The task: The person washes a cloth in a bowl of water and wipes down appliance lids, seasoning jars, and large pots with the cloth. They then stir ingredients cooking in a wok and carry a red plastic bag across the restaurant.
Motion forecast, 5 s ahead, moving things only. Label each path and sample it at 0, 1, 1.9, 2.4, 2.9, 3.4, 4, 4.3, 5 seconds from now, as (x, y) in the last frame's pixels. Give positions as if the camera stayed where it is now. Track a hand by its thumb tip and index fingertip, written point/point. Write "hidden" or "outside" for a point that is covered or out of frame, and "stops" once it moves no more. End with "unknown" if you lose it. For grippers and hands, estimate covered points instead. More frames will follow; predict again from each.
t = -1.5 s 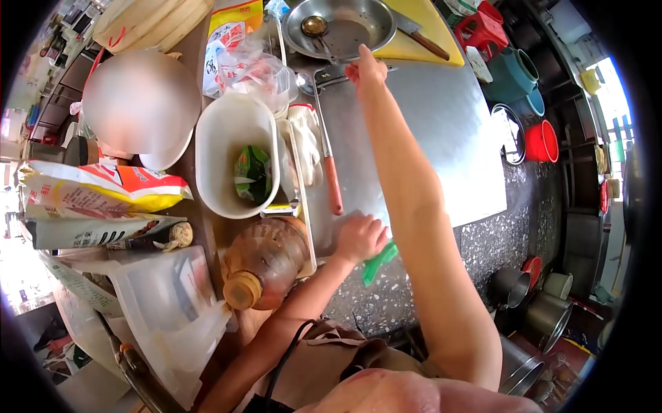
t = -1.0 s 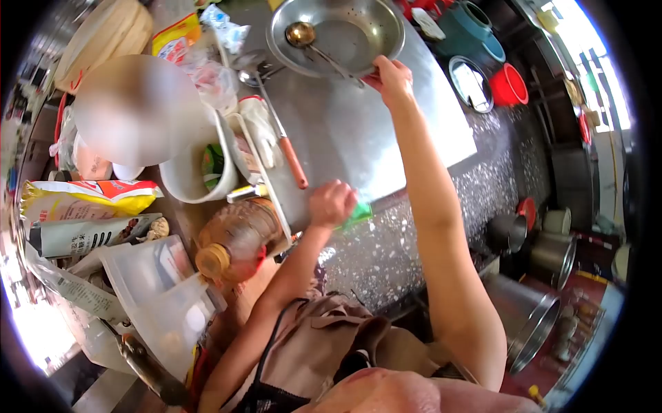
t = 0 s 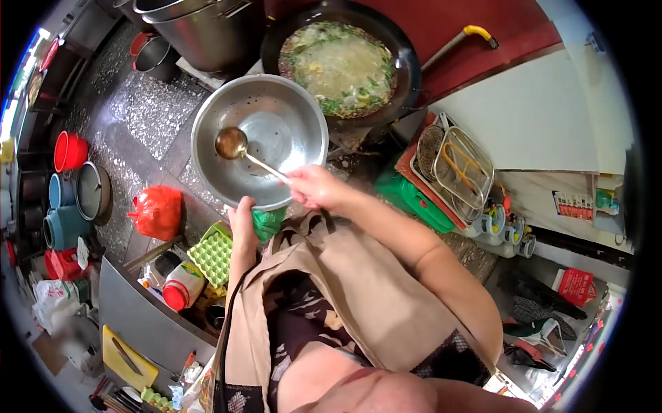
stainless steel bowl: (260, 141) (240, 151) (234, 155) (245, 152) (247, 149) (244, 163) (243, 163) (242, 165) (238, 167)
metal ladle: (254, 159) (364, 100) (366, 31) (371, 60) (348, 63) (376, 48) (346, 70) (379, 40) (347, 93)
left hand: (248, 199)/(247, 195) (247, 202)/(248, 203) (244, 205)/(248, 206) (250, 201)/(253, 202) (251, 199)/(253, 200) (252, 211)/(257, 212) (251, 212)/(253, 211) (250, 214)/(254, 213) (244, 217)/(249, 217)
right hand: (288, 183)/(279, 186) (372, 104)/(378, 105) (378, 44)/(381, 45) (372, 75)/(372, 75) (368, 68)/(368, 71) (384, 56)/(386, 56) (365, 73)/(358, 75) (394, 55)/(395, 55) (354, 87)/(349, 93)

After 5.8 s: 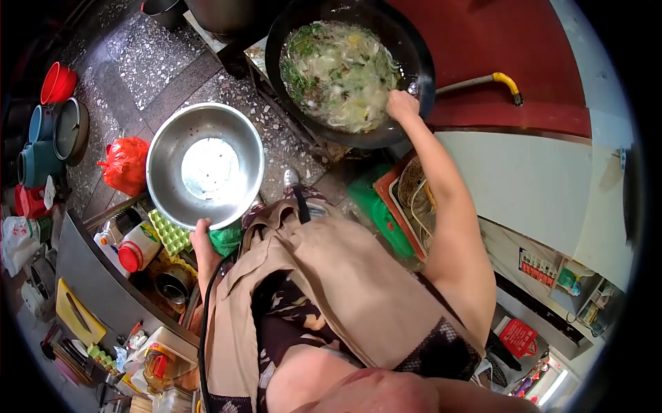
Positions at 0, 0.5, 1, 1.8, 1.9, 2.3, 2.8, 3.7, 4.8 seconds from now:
stainless steel bowl: (205, 166) (210, 162) (214, 164) (131, 234) (117, 256) (112, 309) (111, 319) stops
metal ladle: (396, 83) (417, 58) (399, 58) (137, 248) (120, 270) (115, 320) stops
green cloth: (225, 240) (228, 237) (233, 242) (184, 271) (169, 279) (137, 306) (136, 309) (174, 287) (62, 250)
left hand: (206, 220)/(211, 218) (208, 216)/(212, 213) (212, 221)/(215, 216) (165, 260)/(170, 255) (153, 275)/(158, 271) (128, 312)/(132, 307) (128, 317)/(126, 309) (187, 289)/(182, 288) (62, 236)/(60, 246)
right hand: (392, 102)/(392, 100) (419, 100)/(424, 83) (409, 98)/(412, 84) (164, 223)/(161, 220) (137, 248)/(133, 245) (115, 309)/(115, 305) (119, 320)/(118, 309) (158, 276)/(155, 271) (97, 161)/(99, 160)

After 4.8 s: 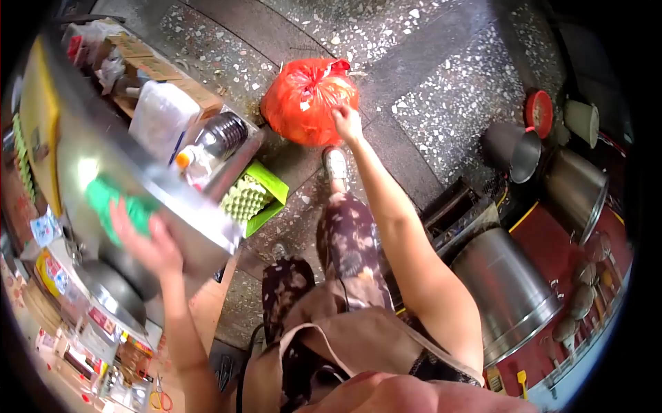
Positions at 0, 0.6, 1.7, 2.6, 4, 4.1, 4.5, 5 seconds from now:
green cloth: (118, 208) (114, 224) (120, 252) (120, 252) hidden hidden hidden hidden
red plastic bag: (309, 101) (304, 98) (328, 285) (253, 353) (162, 371) (156, 369) (141, 365) (142, 361)
left hand: (152, 215)/(121, 201) (151, 226)/(121, 208) (293, 396)/(288, 397) (282, 412)/outside (201, 384)/(200, 383) (191, 379)/(190, 378) (148, 370)/(147, 370) (158, 365)/(158, 364)
right hand: (333, 110)/(334, 108) (313, 83)/(316, 84) (314, 281)/(319, 263) (239, 357)/(236, 350) (152, 370)/(153, 370) (147, 369)/(148, 369) (135, 365)/(135, 365) (136, 362)/(136, 362)

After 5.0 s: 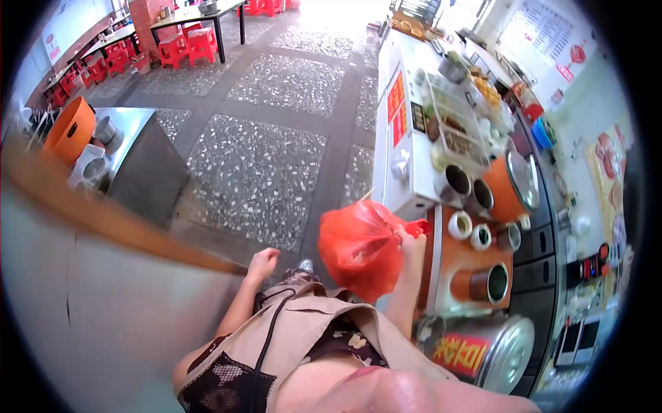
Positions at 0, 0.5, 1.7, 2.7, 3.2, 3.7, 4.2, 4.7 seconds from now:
red plastic bag: (362, 249) (361, 91) outside outside outside outside outside outside
left hand: (275, 255)/(277, 252) (278, 98)/(278, 98) (259, 43)/(257, 46) outside outside (206, 6)/(206, 7) (176, 3)/(175, 4) (165, 12)/(164, 13)
right hand: (399, 225)/(398, 229) (378, 75)/(378, 76) outside outside outside outside outside outside

